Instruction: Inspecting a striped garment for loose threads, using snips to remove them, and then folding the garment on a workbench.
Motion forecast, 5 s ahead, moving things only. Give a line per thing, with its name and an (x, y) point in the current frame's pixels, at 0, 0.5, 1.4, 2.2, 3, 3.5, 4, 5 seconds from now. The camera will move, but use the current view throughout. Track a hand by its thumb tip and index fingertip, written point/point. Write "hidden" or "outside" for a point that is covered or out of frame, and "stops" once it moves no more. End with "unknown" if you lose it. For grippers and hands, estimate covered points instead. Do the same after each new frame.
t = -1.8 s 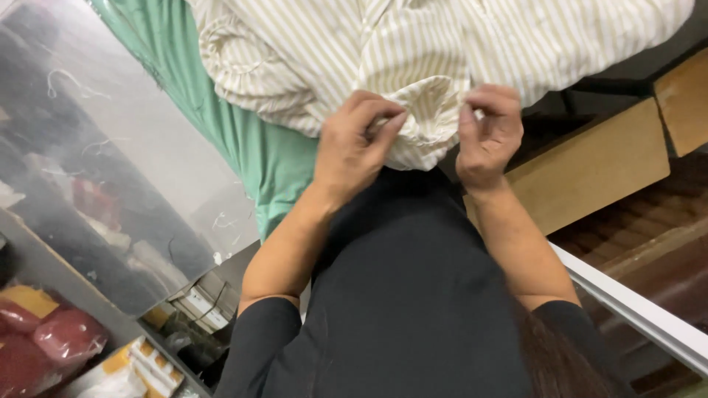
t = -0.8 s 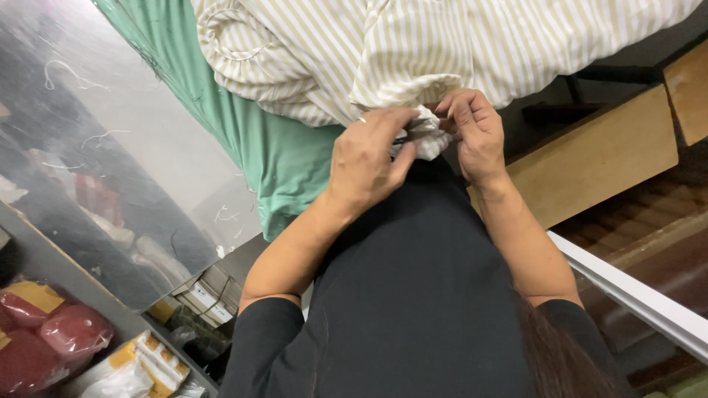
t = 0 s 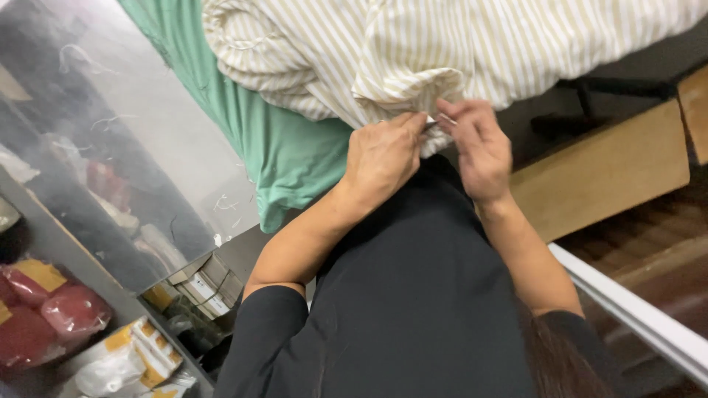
beige and white striped garment: (465, 33) (486, 12) outside outside outside outside outside outside
small black thread snips: (427, 123) outside (326, 3) (256, 27) outside outside outside outside
left hand: (419, 137)/(421, 120) outside outside (250, 5)/outside outside outside outside outside
right hand: (464, 122)/(454, 139) (464, 173)/(461, 179) (436, 111)/(450, 80) (505, 137)/(503, 118) outside (684, 11)/outside outside outside

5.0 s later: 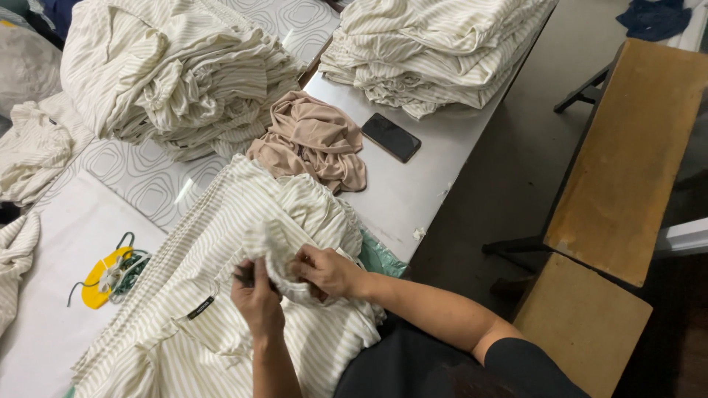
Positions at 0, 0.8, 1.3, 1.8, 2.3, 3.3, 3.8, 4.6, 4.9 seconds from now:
beige and white striped garment: (232, 337) (229, 346) (242, 357) (232, 358) stops
small black thread snips: (246, 274) (232, 278) (255, 272) (274, 278) (310, 273) (295, 295) (292, 295) (320, 279) (321, 277)
left hand: (260, 260)/(261, 259) (240, 265)/(233, 257) (258, 260)/(257, 255) (284, 268)/(266, 252) (318, 274)/(306, 262) (304, 287)/(302, 284) (304, 286)/(297, 281) (324, 281)/(315, 271) (323, 281)/(316, 271)
right hand: (290, 269)/(297, 271) (316, 283)/(298, 273) (318, 260)/(314, 248) (307, 265)/(308, 257) (314, 261)/(312, 258) (320, 266)/(322, 270) (324, 262)/(328, 267) stops

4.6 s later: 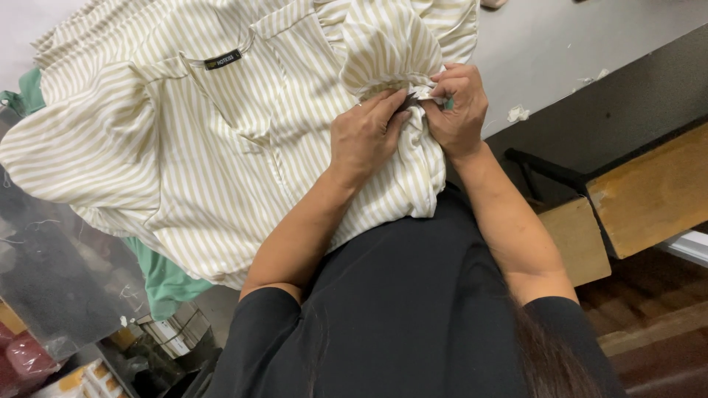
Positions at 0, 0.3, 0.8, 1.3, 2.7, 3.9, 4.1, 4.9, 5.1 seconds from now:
beige and white striped garment: (268, 146) (268, 145) (267, 144) (258, 166) (272, 147) (244, 146) stops
small black thread snips: (405, 105) (407, 103) (327, 97) (87, 230) (103, 168) (54, 145) (104, 186) (152, 168) (136, 179)
left hand: (409, 111)/(405, 91) (407, 109)/(406, 91) (347, 94)/(329, 65) (100, 193)/(49, 206) (109, 158)/(93, 151) (69, 137)/(35, 136) (112, 172)/(90, 163) (158, 171)/(145, 163) (139, 171)/(127, 162)
right hand: (425, 86)/(438, 94) (423, 87)/(438, 94) (441, 66)/(450, 62) (404, 68)/(411, 43) (155, 121)/(162, 123) (151, 141)/(161, 140) (147, 145)/(157, 147) (143, 163)/(147, 161) (149, 152)/(155, 149)

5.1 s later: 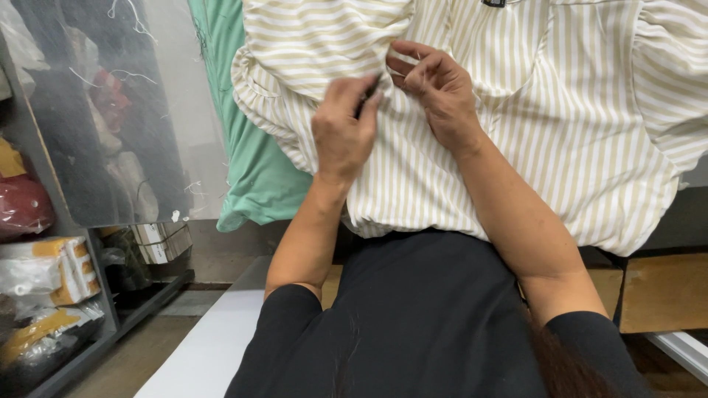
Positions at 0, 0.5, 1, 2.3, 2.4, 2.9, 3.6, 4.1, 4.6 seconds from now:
beige and white striped garment: (487, 111) (487, 111) (487, 111) (487, 111) (487, 111) (487, 111) (497, 133) (507, 138) (557, 192)
small black thread snips: (367, 96) (313, 47) (311, 45) (308, 47) (308, 48) (304, 49) (306, 54) (263, 77) (493, 137)
left hand: (377, 90)/(370, 74) (334, 47)/(308, 29) (334, 45)/(307, 30) (333, 44)/(305, 31) (332, 45)/(306, 31) (330, 45)/(303, 33) (327, 39)/(310, 33) (282, 54)/(273, 56) (536, 132)/(530, 118)
right hand: (410, 76)/(414, 76) (384, 63)/(392, 60) (417, 45)/(420, 51) (403, 55)/(409, 62) (410, 51)/(413, 61) (461, 58)/(473, 62) (589, 283)/(610, 278) (589, 289)/(590, 284) (591, 276)/(583, 272)

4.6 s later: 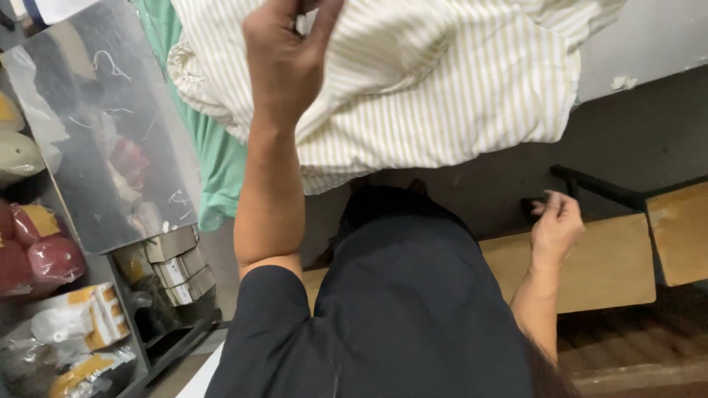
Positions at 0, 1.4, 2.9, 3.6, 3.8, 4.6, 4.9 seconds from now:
small black thread snips: (304, 15) (333, 24) (344, 70) (361, 78) (361, 79) (352, 91) (357, 92)
left hand: outside (359, 24)/(352, 36) (358, 67)/(353, 38) (365, 88)/(361, 62) (364, 88)/(361, 61) (359, 98)/(353, 72) (364, 99)/(357, 75)
right hand: (554, 194)/(547, 193) (393, 80)/(397, 58) (364, 68)/(381, 39) (369, 77)/(385, 39) (368, 76)/(386, 38) (378, 76)/(379, 45) (377, 71)/(369, 48)

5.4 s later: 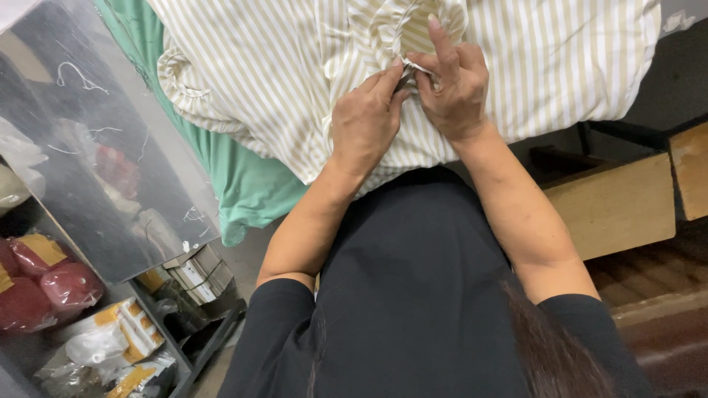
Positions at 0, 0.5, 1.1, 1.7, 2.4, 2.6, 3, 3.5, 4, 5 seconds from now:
beige and white striped garment: (434, 50) (433, 47) (428, 54) (427, 57) (432, 54) (422, 60) (396, 79) (388, 82) (378, 93) (406, 37)
small black thread snips: (403, 78) (406, 75) (335, 77) (406, 80) (337, 91) (266, 130) (266, 160) (290, 170) (278, 160) (292, 153)
left hand: (406, 91)/(401, 62) (408, 83)/(404, 61) (350, 71)/(334, 43) (410, 94)/(397, 64) (356, 79)/(339, 53) (293, 109)/(272, 108) (278, 149)/(284, 153) (309, 172)/(304, 166) (295, 154)/(289, 150) (314, 147)/(309, 144)
right hand: (424, 56)/(436, 26) (423, 61)/(435, 26) (413, 58)/(421, 34) (419, 58)/(422, 40) (418, 53)/(420, 38) (431, 32)/(431, 21) (437, 7)/(440, 20) outside (333, 157)/(329, 143) (330, 153)/(329, 151)

